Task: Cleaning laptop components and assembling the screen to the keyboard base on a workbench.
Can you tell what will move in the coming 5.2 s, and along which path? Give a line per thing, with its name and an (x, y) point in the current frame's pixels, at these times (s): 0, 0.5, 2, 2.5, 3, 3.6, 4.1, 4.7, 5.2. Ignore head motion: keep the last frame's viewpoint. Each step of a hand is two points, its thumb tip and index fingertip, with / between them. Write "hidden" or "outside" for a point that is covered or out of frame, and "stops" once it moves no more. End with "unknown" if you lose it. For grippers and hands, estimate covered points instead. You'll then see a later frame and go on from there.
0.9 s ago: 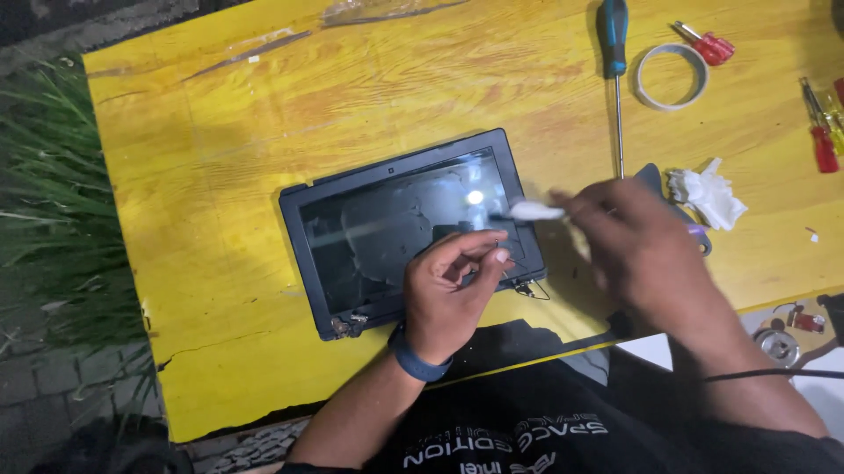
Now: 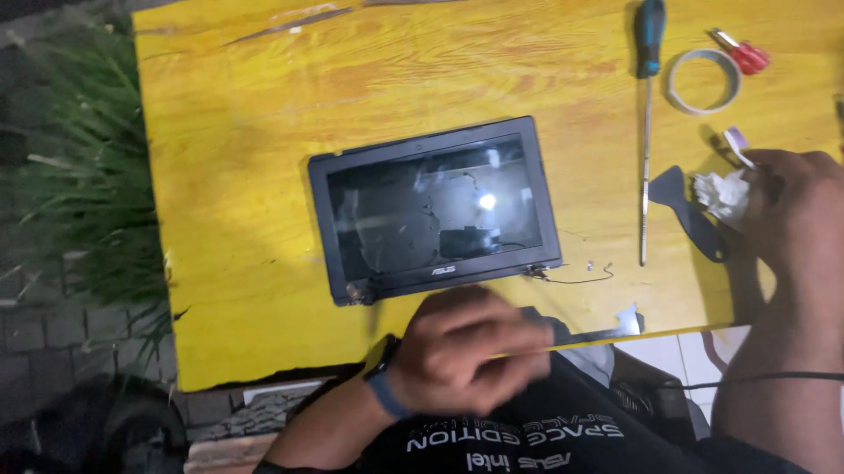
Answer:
white and purple toothbrush: (746, 158) hidden hidden hidden (711, 174) stops
left hand: (548, 357)/(547, 338) outside (351, 305)/(350, 290) (351, 300)/(347, 295) (360, 298)/(356, 294) (353, 299)/(357, 297) (358, 301)/(355, 289) (346, 298)/(357, 296) (357, 300)/(354, 289)
right hand: (763, 185)/(748, 156) (658, 207)/(642, 194) (552, 262)/(558, 220) (553, 273)/(543, 242) (531, 278)/(533, 268) (532, 271)/(533, 270) (530, 276)/(532, 262) (535, 265)/(530, 269) (524, 279)/(531, 260)

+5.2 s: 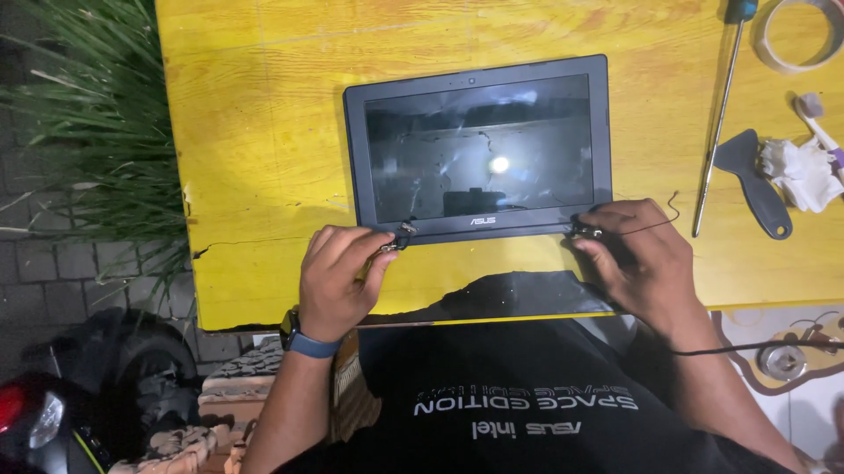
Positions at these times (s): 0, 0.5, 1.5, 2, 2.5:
left hand: (392, 251)/(390, 239) (380, 247)/(383, 241) (368, 248)/(366, 243) (376, 250)/(368, 243) (367, 253)/(360, 248)
right hand: (575, 243)/(585, 222) (582, 229)/(584, 222) (594, 231)/(601, 231) (600, 229)/(605, 226) (592, 235)/(600, 237)

